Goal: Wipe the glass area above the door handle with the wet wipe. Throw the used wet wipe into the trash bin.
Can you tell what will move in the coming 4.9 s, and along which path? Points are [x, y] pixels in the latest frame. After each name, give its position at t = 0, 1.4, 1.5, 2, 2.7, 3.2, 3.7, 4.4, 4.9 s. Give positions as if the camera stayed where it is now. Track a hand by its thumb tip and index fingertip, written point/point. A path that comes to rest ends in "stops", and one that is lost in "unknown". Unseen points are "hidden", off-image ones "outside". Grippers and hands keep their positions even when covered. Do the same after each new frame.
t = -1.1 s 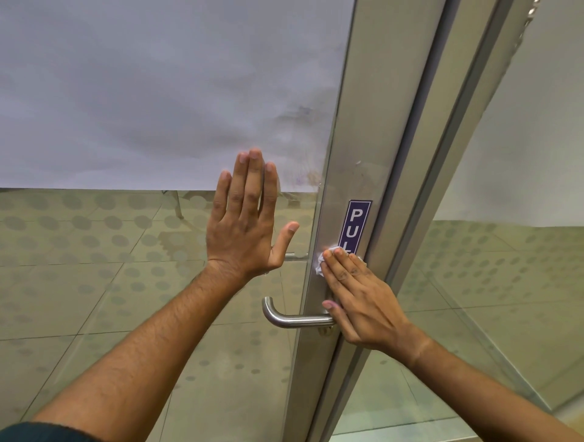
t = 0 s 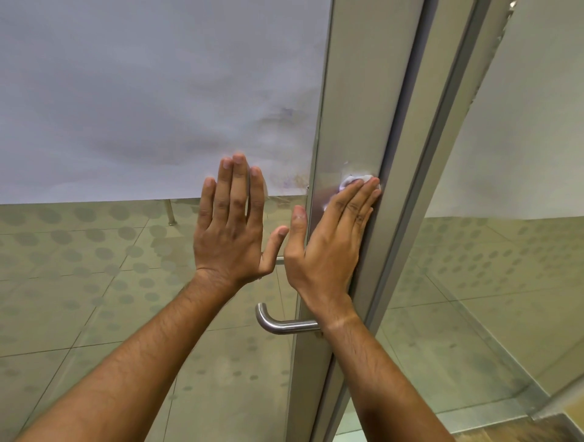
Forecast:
white wet wipe: [354, 185] [325, 235] [324, 253] [324, 251] [332, 207] [325, 252] [310, 268] [33, 426] outside
left hand: [282, 217]/[248, 162] [282, 217]/[247, 161] [282, 217]/[247, 162] [282, 217]/[246, 162] [284, 218]/[247, 161] [281, 220]/[248, 162] [277, 281]/[242, 220] outside outside
right hand: [300, 208]/[358, 183] [336, 264]/[319, 236] [338, 279]/[316, 254] [337, 279]/[317, 252] [352, 249]/[336, 205] [344, 286]/[329, 247] [339, 298]/[317, 263] [73, 437]/[24, 437] outside

